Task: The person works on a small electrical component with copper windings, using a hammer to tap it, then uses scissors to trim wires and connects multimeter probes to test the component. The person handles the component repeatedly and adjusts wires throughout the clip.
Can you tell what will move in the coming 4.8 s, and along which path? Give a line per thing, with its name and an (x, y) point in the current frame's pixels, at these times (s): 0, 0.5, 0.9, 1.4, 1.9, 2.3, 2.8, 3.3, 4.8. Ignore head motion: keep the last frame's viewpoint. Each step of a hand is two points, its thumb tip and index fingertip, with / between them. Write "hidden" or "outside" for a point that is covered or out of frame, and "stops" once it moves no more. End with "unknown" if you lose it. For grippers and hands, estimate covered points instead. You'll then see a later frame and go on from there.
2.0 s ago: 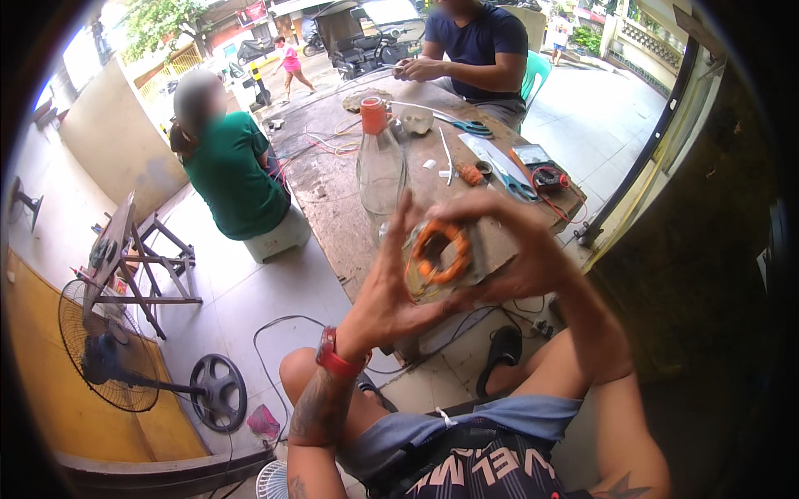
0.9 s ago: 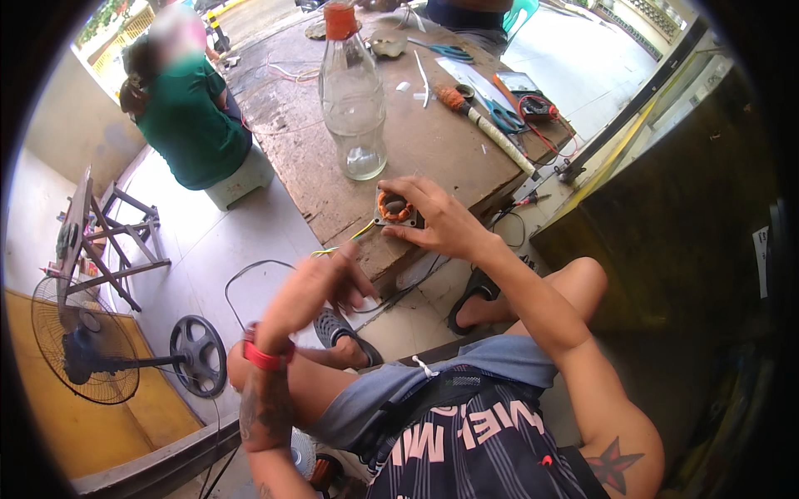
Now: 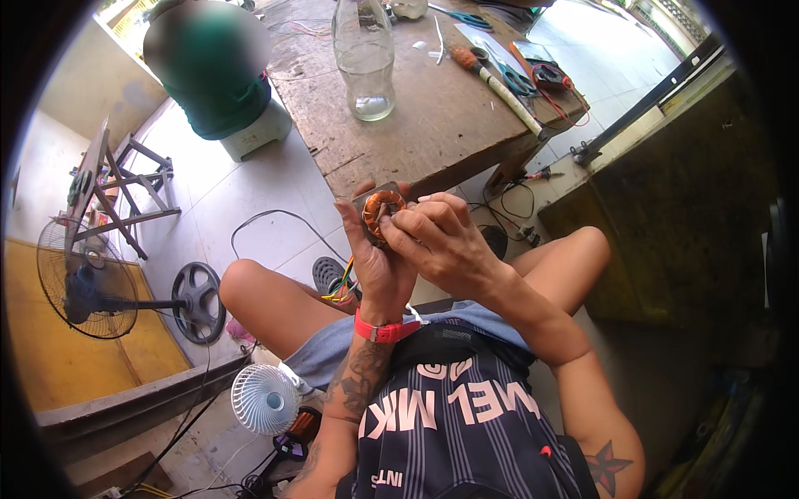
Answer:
motor stator with copper windings: (382, 213) (395, 242) (375, 235) (282, 182) (240, 101) outside outside outside outside
glass bottle with orange neck: (365, 56) (365, 56) (365, 56) (365, 56) (359, 145) (364, 100) (379, 80) stops
left hand: (330, 209)/(372, 182) (342, 219)/(389, 198) (327, 229)/(371, 205) (212, 186)/(258, 154) (172, 132)/(226, 62) outside outside outside outside
right hand: (403, 246)/(385, 228) (391, 234)/(383, 216) (446, 148)/(432, 138) (325, 68)/(377, 7) (341, 173)/(354, 88) (347, 133)/(373, 51) (358, 15)/outside (375, 24)/outside (488, 72)/(504, 53)

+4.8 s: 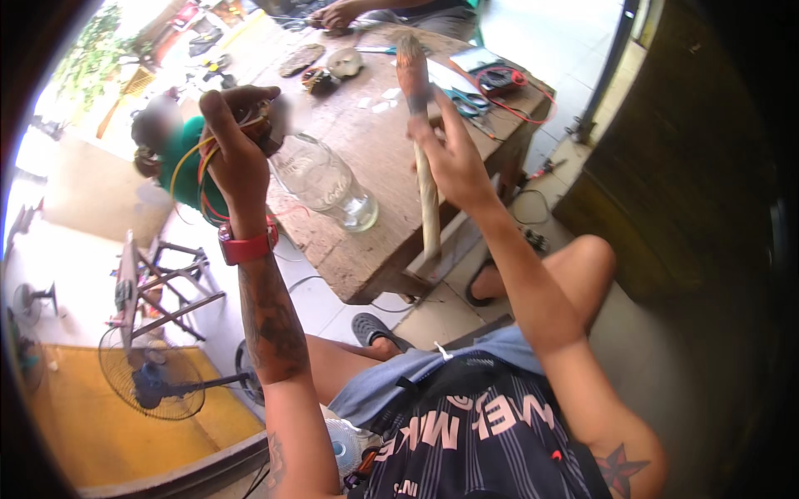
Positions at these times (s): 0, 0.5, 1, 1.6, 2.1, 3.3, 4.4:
motor stator with copper windings: (260, 125) (251, 143) (241, 137) (246, 130) (240, 137) (246, 121) (237, 127)
orange-headed mallet with taped handle: (421, 140) (337, 194) (311, 211) (327, 204) (345, 192) (354, 176) (377, 170)
left hand: (199, 97)/(265, 95) (161, 124)/(235, 118) (155, 112)/(229, 100) (190, 105)/(242, 107) (169, 109)/(236, 101) (188, 85)/(235, 82) (165, 91)/(227, 89)
right hand: (414, 126)/(429, 90) (314, 212)/(331, 154) (310, 223)/(318, 173) (318, 216)/(323, 165) (332, 212)/(332, 166) (332, 219)/(330, 166) (338, 220)/(340, 165)

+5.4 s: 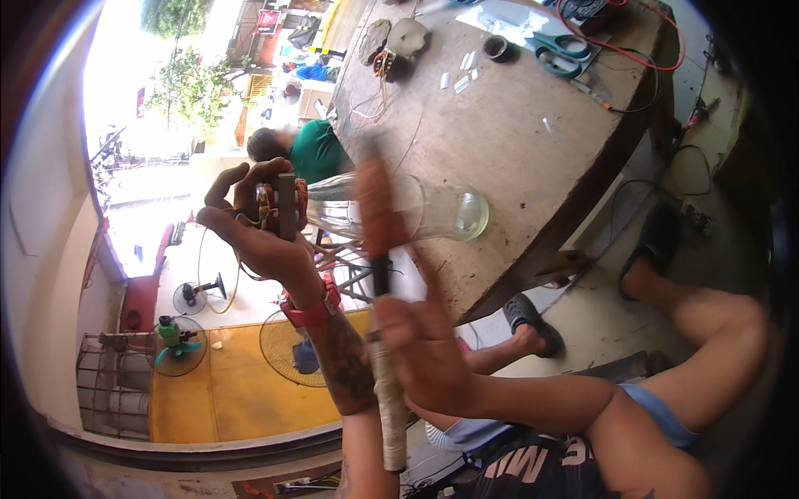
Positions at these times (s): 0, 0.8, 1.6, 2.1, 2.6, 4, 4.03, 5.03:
motor stator with copper windings: (283, 206) (291, 175) (400, 288) (479, 308) (493, 288) (374, 293) (364, 291) (306, 314)
glass bottle with orange neck: (406, 208) (406, 208) (381, 194) (385, 195) (385, 195) (375, 202) (380, 215) (374, 173)
orange-headed mallet with taped handle: (383, 297) (504, 144) stops
left hand: (193, 220)/(236, 167) (256, 150)/(278, 138) (343, 280)/(362, 261) (442, 282)/(462, 281) (477, 334)/(513, 316) (329, 306)/(368, 262) (318, 308)/(355, 259) (255, 331)/(284, 277)
right hand: (357, 318)/(373, 235) (467, 219)/(437, 140) (447, 231)/(439, 166) (506, 321)/(507, 311) (510, 282)/(490, 273) (406, 252)/(394, 162) (409, 259)/(392, 173) (390, 213)/(395, 128)

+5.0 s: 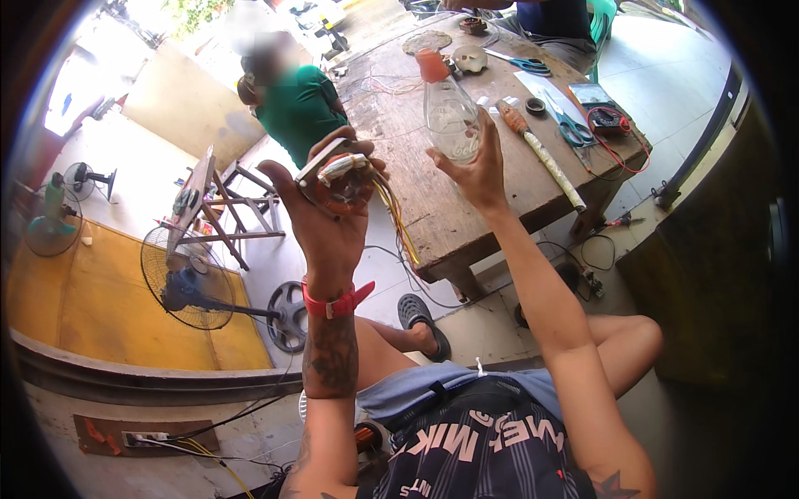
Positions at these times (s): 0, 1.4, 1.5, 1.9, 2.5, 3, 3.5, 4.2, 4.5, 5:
motor stator with copper windings: (337, 177) (338, 133) (351, 118) (402, 85) (385, 88) (395, 81) (373, 88) (370, 87) (376, 98) (374, 91)
glass bottle with orange neck: (449, 115) (415, 166) (421, 160) (425, 135) (462, 154) stops
orange-headed mallet with taped handle: (541, 152) (541, 152) (541, 152) (541, 152) (533, 142) (482, 169) (491, 159) (441, 172) (481, 174) (501, 172)
left hand: (249, 171)/(344, 130) (308, 114)/(331, 85) (345, 93)/(336, 68) (413, 44)/(388, 44) (414, 77)/(389, 62) (387, 41)/(386, 40) (335, 45)/(347, 44) (351, 37)/(361, 50) (353, 64)/(368, 63) (340, 42)/(345, 41)
right hand: (426, 151)/(474, 102) (437, 205)/(423, 127) (435, 204)/(428, 125) (400, 165)/(429, 101) (521, 157)/(535, 138) (452, 160)/(452, 120) (443, 175)/(467, 134) (409, 200)/(425, 147) (440, 183)/(455, 140) (454, 201)/(475, 148)

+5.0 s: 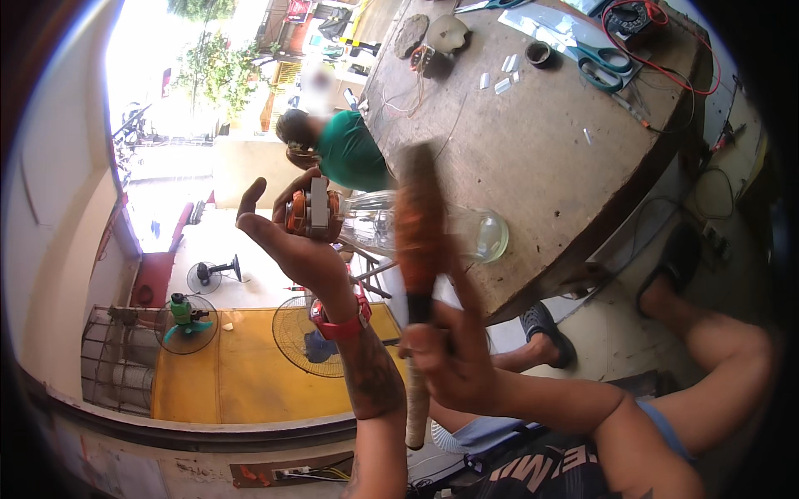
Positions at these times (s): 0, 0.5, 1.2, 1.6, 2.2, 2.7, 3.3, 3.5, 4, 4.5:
motor stator with copper windings: (315, 210) (313, 230) (314, 221) (309, 229) (315, 211) (310, 223) (312, 219) (314, 216) (338, 194) (293, 188)
orange-headed mallet with taped handle: (419, 299) (382, 326) (402, 325) (393, 333) (385, 326) (391, 311) (383, 308) (383, 308) (532, 114) (574, 134)
left hand: (237, 222)/(261, 180) (240, 230)/(291, 193) (267, 189)/(308, 173) (249, 218)/(278, 188) (258, 202)/(270, 162) (256, 230)/(274, 192) (253, 215)/(264, 151) (241, 214)/(263, 165) (363, 199)/(340, 184) (295, 186)/(291, 171)
right hand: (398, 333)/(423, 233) (372, 345)/(384, 257) (384, 338)/(402, 246) (379, 345)/(393, 253) (384, 347)/(402, 243) (385, 345)/(390, 259) (376, 343)/(387, 259) (375, 347)/(384, 264) (569, 150)/(526, 110) (480, 259)/(480, 154)

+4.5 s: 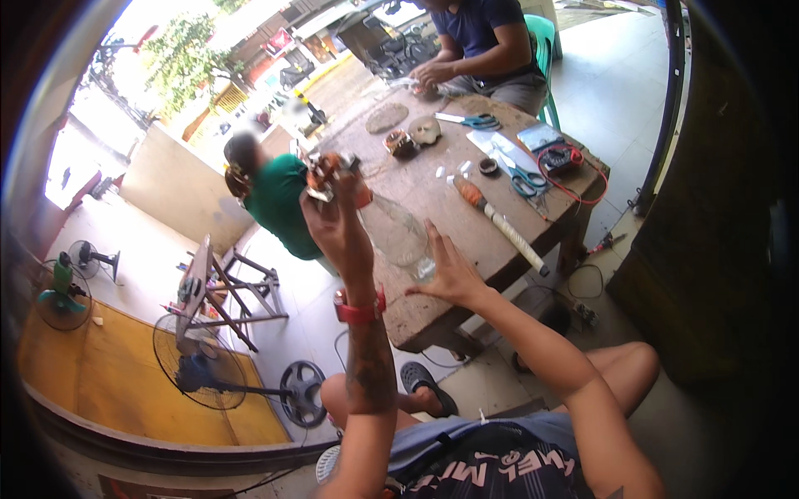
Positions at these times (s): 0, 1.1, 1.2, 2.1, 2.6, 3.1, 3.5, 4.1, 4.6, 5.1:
motor stator with copper windings: (330, 177) (430, 288) (432, 290) (425, 290) (430, 299) (439, 299) (436, 297) (427, 288) (423, 293) (420, 290)
left hand: (340, 175)/(323, 166) (401, 311)/(389, 282) (370, 302)/(362, 276) (401, 302)/(401, 288) (429, 310)/(423, 286) (414, 315)/(427, 306) (445, 327)/(423, 264) (363, 291)/(402, 287) (419, 318)/(417, 295) (417, 300)/(412, 285)
right hand: (407, 294)/(431, 217) (437, 312)/(432, 260) (446, 313)/(432, 262) (445, 307)/(431, 255) (438, 292)/(429, 279) (455, 315)/(441, 298) (465, 305)/(454, 279) (441, 306)/(416, 265) (434, 295)/(424, 265) (430, 302)/(426, 275)

